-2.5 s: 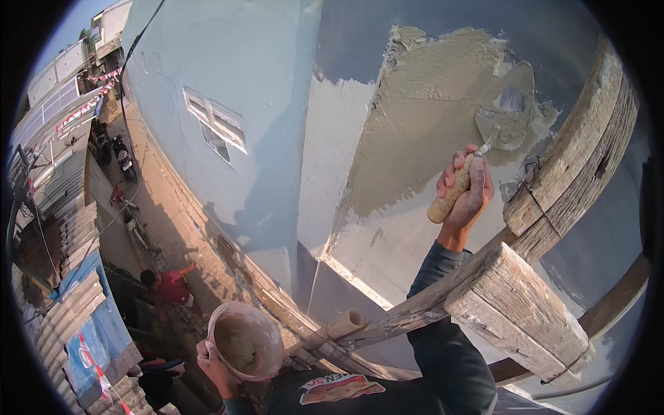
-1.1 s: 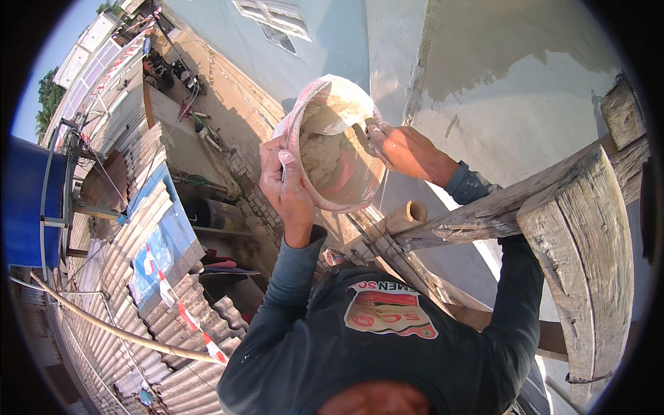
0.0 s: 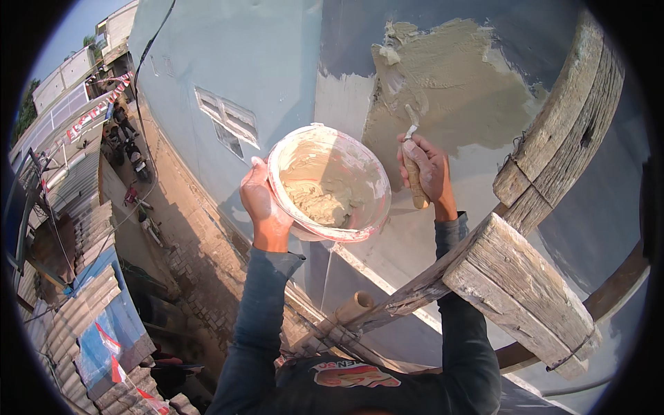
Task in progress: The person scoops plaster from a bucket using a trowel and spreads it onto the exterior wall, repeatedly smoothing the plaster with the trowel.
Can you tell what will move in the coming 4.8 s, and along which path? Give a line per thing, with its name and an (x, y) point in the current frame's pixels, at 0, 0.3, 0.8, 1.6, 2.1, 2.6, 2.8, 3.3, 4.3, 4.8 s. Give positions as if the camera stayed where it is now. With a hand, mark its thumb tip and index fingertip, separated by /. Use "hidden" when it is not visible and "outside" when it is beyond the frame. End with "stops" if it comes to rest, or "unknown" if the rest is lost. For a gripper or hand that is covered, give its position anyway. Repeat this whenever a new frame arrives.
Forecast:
pink plastic plaster bucket: (329, 184) (347, 190) (339, 203) (272, 214) (274, 235) (281, 251) (277, 258) (248, 306) (227, 328) (229, 322)
wooden-handled metal trowel: (411, 114) (421, 121) (454, 163) (364, 225) (323, 262) (420, 110) (448, 97) (420, 124) (402, 94) (475, 118)
left hand: (256, 158)/(279, 148) (277, 156)/(298, 151) (273, 168)/(294, 165) (215, 167)/(234, 167) (217, 194)/(234, 192) (226, 225)/(239, 220) (221, 238)/(235, 234) (201, 297)/(211, 293) (187, 329)/(194, 326) (188, 331)/(197, 322)
right hand: (409, 143)/(399, 142) (424, 145)/(414, 144) (453, 195)/(441, 191) (388, 244)/(387, 226) (353, 281)/(346, 268) (413, 142)/(401, 136) (450, 123)/(435, 119) (417, 156)/(411, 155) (393, 118)/(383, 115) (455, 143)/(446, 136)

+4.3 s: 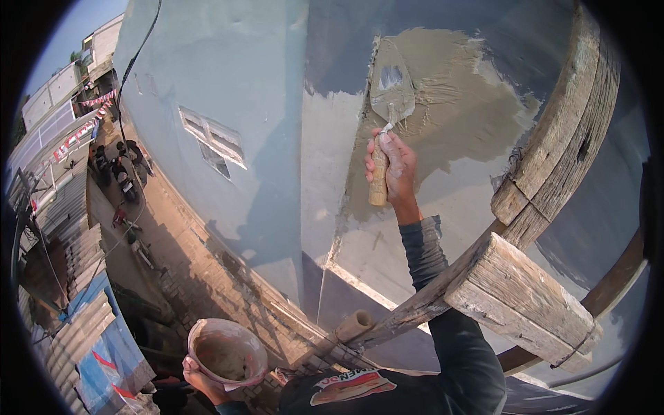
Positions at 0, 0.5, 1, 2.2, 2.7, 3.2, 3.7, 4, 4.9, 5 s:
pink plastic plaster bucket: (227, 353) (229, 347) (226, 357) (223, 363) (222, 368) (227, 366) (224, 363) (225, 360) (229, 366) (229, 365)
wooden-handled metal trowel: (392, 111) (467, 132) (388, 118) (389, 141) (429, 166) (376, 160) (439, 158) (394, 109) (393, 141) (393, 142)
left hand: (187, 356)/(194, 353) (189, 358)/(196, 349) (195, 367)/(198, 362) (193, 377)/(195, 368) (192, 378)/(196, 371) (196, 379)/(200, 371) (194, 372)/(200, 365) (195, 372)/(198, 364) (200, 377)/(203, 369) (200, 378)/(202, 370)
right hand: (384, 136)/(373, 133) (448, 158)/(438, 152) (373, 141)/(363, 139) (381, 164)/(372, 164) (416, 196)/(407, 194) (364, 181)/(355, 183) (419, 186)/(410, 182) (381, 131)/(370, 137) (378, 167)/(371, 167) (380, 165)/(374, 164)

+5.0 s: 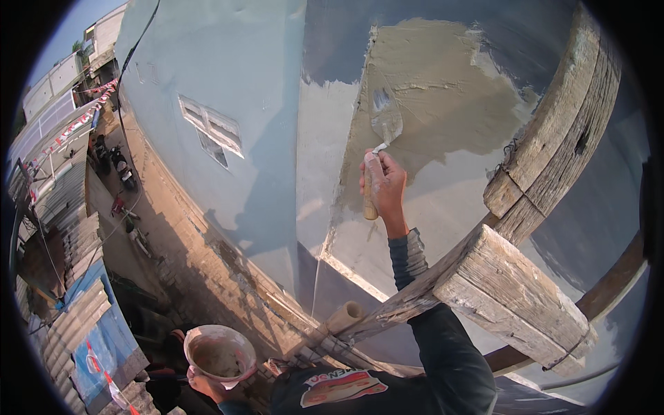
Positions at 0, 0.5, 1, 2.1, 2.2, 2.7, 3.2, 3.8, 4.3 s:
wooden-handled metal trowel: (386, 132) (437, 118) (392, 74) (407, 106) (434, 113) (377, 122) (452, 133) (371, 173) (392, 169)
right hand: (372, 155)/(366, 153) (422, 147)/(412, 146) (383, 95)/(371, 99) (390, 127)/(379, 137) (417, 132)/(405, 138) (366, 145)/(353, 146) (440, 157)/(426, 155) (364, 192)/(357, 197) (381, 198)/(374, 193)

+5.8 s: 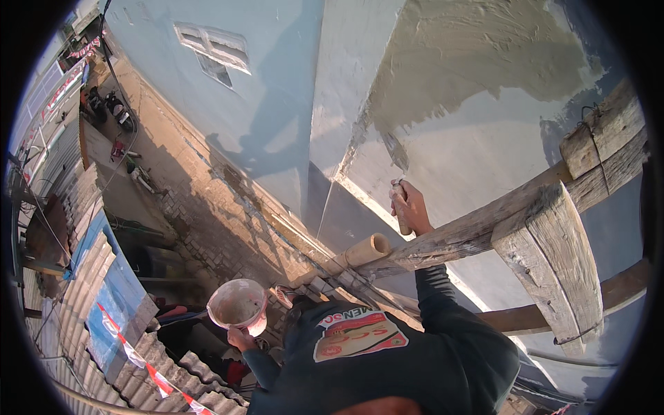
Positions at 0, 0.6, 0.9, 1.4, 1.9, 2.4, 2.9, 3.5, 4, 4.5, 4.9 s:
pink plastic plaster bucket: (238, 305) (242, 297) (242, 300) (241, 295) (244, 289) (239, 292) (237, 298) (235, 299) (235, 294) (239, 300) (240, 292)
wooden-handled metal trowel: (400, 165) (438, 120) (469, 111) (402, 144) (465, 91) (528, 90) (389, 130) (376, 132) (405, 170) (404, 154) (439, 127)
left hand: (231, 322)/(232, 320) (234, 314)/(236, 313) (235, 315)/(236, 313) (234, 313)/(236, 311) (238, 307)/(239, 306) (233, 307)/(237, 308) (233, 320)/(233, 318) (226, 319)/(228, 318) (230, 317)/(232, 315) (234, 319)/(234, 318) (236, 312)/(235, 311)
right hand: (396, 188)/(393, 186) (423, 153)/(424, 150) (445, 146)/(447, 136) (402, 174)/(406, 177) (458, 126)/(456, 124) (504, 120)/(500, 104) (380, 149)/(373, 148) (364, 148)/(361, 152) (391, 188)/(391, 192) (402, 182)/(405, 182) (425, 160)/(425, 155)

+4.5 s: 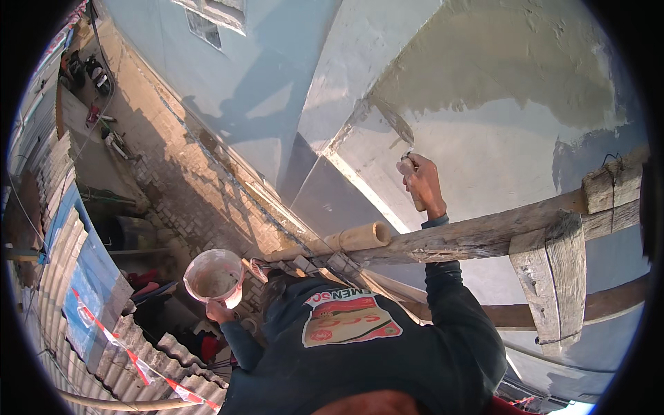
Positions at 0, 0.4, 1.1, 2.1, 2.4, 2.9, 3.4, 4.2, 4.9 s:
pink plastic plaster bucket: (215, 277) (216, 269) (218, 274) (216, 272) (220, 272) (217, 266) (214, 270) (214, 262) (215, 258)
wooden-handled metal trowel: (405, 138) (451, 119) (441, 111) (415, 132) (411, 140) (407, 149) (395, 147) (393, 141) (528, 136)
left hand: (210, 297)/(211, 296) (212, 291)/(212, 289) (213, 292)/(214, 289) (211, 291)/(212, 289) (215, 289)/(215, 288) (212, 287)/(213, 286) (207, 290)/(209, 288) (205, 281)/(207, 278) (207, 276)/(208, 275)
right hand: (400, 166)/(402, 167) (432, 150)/(431, 144) (432, 144)/(432, 142) (412, 153)/(413, 158) (405, 165)/(408, 168) (402, 173)/(406, 179) (392, 171)/(398, 175) (389, 165)/(395, 172) (508, 157)/(496, 149)

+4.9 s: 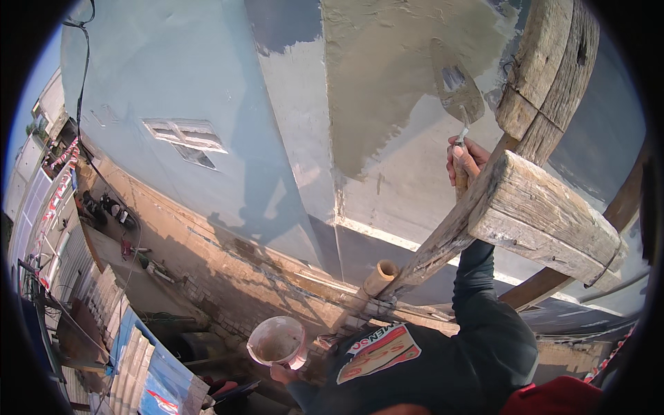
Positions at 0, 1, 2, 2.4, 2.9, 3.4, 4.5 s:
wooden-handled metal trowel: (464, 112) (456, 114) (451, 78) (423, 52) (392, 127) (480, 45) (378, 167)
left hand: (275, 360)/(275, 358) (284, 367)/(284, 366) (282, 359)/(287, 357) (282, 360)/(286, 358) (282, 358)/(286, 356) (282, 361)/(287, 359) (282, 365)/(288, 363)
right hand: (455, 145)/(448, 143) (455, 147)/(453, 150) (454, 113)/(451, 121) (445, 82)/(429, 86) (398, 148)/(399, 157) (481, 75)/(465, 71) (385, 185)/(383, 191)

